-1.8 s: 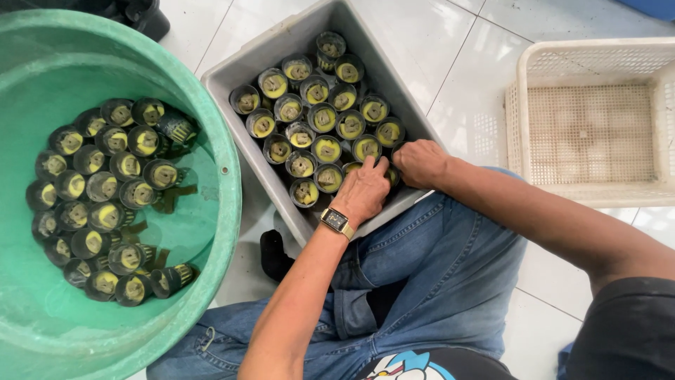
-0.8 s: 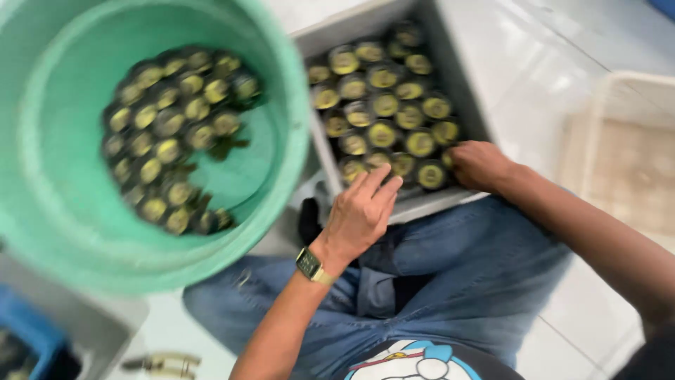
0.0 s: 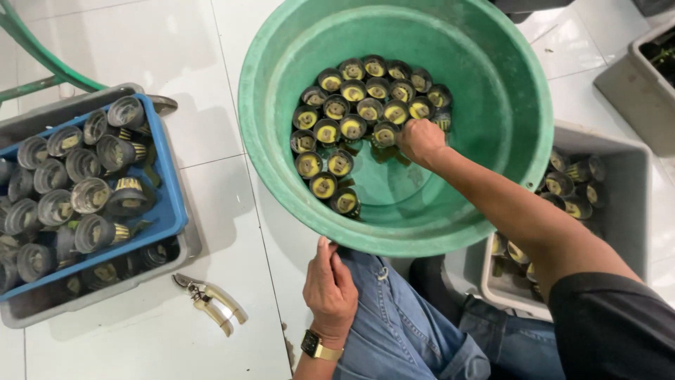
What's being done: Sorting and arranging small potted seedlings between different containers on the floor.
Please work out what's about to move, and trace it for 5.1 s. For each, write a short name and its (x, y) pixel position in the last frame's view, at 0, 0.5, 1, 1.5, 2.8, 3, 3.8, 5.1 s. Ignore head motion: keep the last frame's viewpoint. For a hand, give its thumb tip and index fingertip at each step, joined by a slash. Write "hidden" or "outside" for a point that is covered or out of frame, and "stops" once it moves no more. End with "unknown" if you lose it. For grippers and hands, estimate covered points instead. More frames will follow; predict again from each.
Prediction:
pair of black net pots with yellow sponge: (392, 134) (394, 145) (575, 222) (529, 266) (497, 261) (493, 271) (493, 271) hidden
black net pot with yellow sponge: (344, 202) (344, 202) (344, 202) (344, 202) (344, 202) (344, 202) (344, 202) outside
left hand: (336, 254)/(320, 235) (333, 248)/(319, 226) (370, 257)/(368, 244) (525, 266)/(533, 255) (450, 217)/(449, 213) (351, 144)/(354, 137) (345, 120)/(349, 116) (555, 274)/(559, 270)
right hand: (402, 137)/(411, 138) (409, 139)/(418, 137) (614, 222)/(615, 222) (577, 277)/(573, 274) (540, 252)/(542, 255) (563, 267)/(562, 263) (390, 183)/(393, 180) outside

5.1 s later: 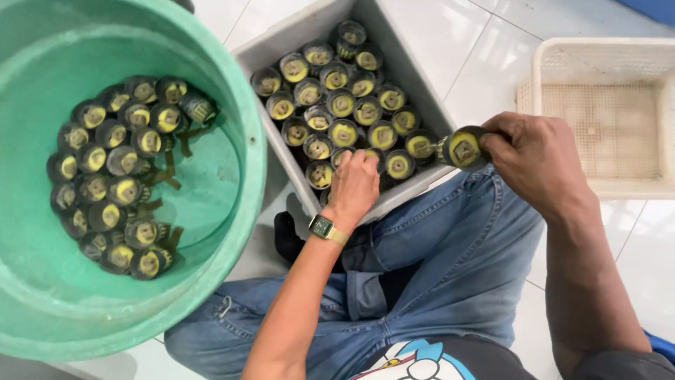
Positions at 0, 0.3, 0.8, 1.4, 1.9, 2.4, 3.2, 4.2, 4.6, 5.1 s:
black net pot with yellow sponge: (464, 149) (457, 152) (451, 146) (423, 161) (397, 171) (401, 169) (457, 141) (395, 172) (392, 171) (389, 177)
left hand: (374, 173)/(375, 167) (374, 163)/(377, 160) (382, 176)/(377, 162) (380, 185)/(374, 165) (374, 180)/(376, 164) (375, 177)/(375, 165) (392, 173)/(395, 166) (375, 194)/(376, 159) (370, 184)/(368, 168) (367, 180)/(368, 167)
right hand: (486, 137)/(480, 130) (478, 138)/(470, 133) (473, 133)/(465, 130) (440, 146)/(433, 144) (417, 158)/(406, 155) (415, 158)/(407, 152) (480, 131)/(470, 126) (411, 160)/(407, 160) (410, 158)/(401, 155) (396, 164)/(394, 161)

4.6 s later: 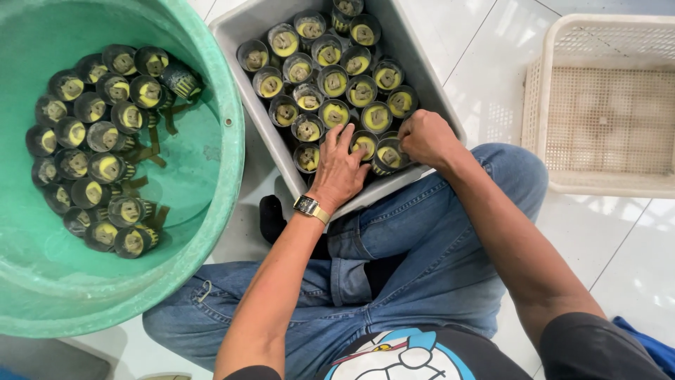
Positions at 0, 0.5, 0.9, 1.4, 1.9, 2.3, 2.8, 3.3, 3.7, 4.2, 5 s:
black net pot with yellow sponge: (389, 155) (386, 161) (379, 166) (389, 165) (389, 167) (389, 167) (388, 167) (388, 164) (381, 161) stops
left hand: (365, 168)/(364, 151) (362, 164)/(364, 150) (375, 173)/(370, 149) (384, 178)/(385, 153) (379, 178)/(382, 161) (377, 176)/(379, 163) (382, 180)/(384, 154) (365, 176)/(368, 154) (369, 181)/(357, 161) (357, 177)/(365, 143) (360, 175)/(368, 138)
right hand: (408, 142)/(399, 138) (394, 148)/(392, 145) (403, 136)/(402, 134) (405, 150)/(388, 136) (403, 153)/(394, 137) (405, 152)/(395, 134) (400, 149)/(393, 131) (402, 149)/(403, 136) (378, 174)/(398, 153) stops

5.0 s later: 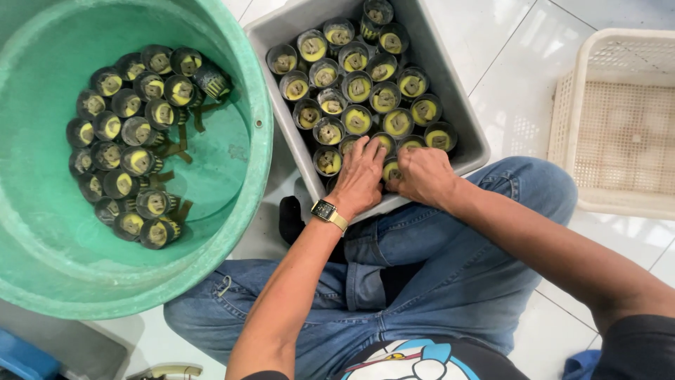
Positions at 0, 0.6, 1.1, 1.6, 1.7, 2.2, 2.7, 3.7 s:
left hand: (372, 182)/(382, 146) (371, 182)/(381, 146) (352, 188)/(349, 159) (320, 201)/(294, 174) (323, 200)/(298, 172) (359, 121)/(337, 89) (356, 106)/(335, 71) (351, 97)/(335, 65)
right hand: (388, 183)/(406, 162) (385, 184)/(407, 164) (383, 182)/(405, 166) (381, 181)/(401, 166) (380, 181)/(401, 165) (364, 113)/(370, 74) (358, 83)/(371, 40) (347, 63)/(363, 29)

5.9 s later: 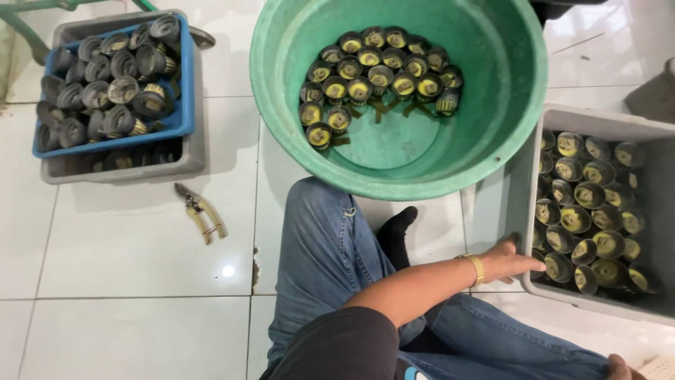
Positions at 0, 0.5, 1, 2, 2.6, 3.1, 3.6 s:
gray plastic bin: (601, 211) (582, 228) stops
pruning shears: (200, 212) (200, 212) (200, 212) (200, 212) (200, 212) (244, 208) (263, 231)
left hand: (542, 267)/(520, 243) (443, 277)/(445, 260) (317, 232)/(349, 218) (207, 217)/(204, 210) (249, 251)/(218, 244) (264, 232)/(258, 226) (300, 223)/(308, 234)

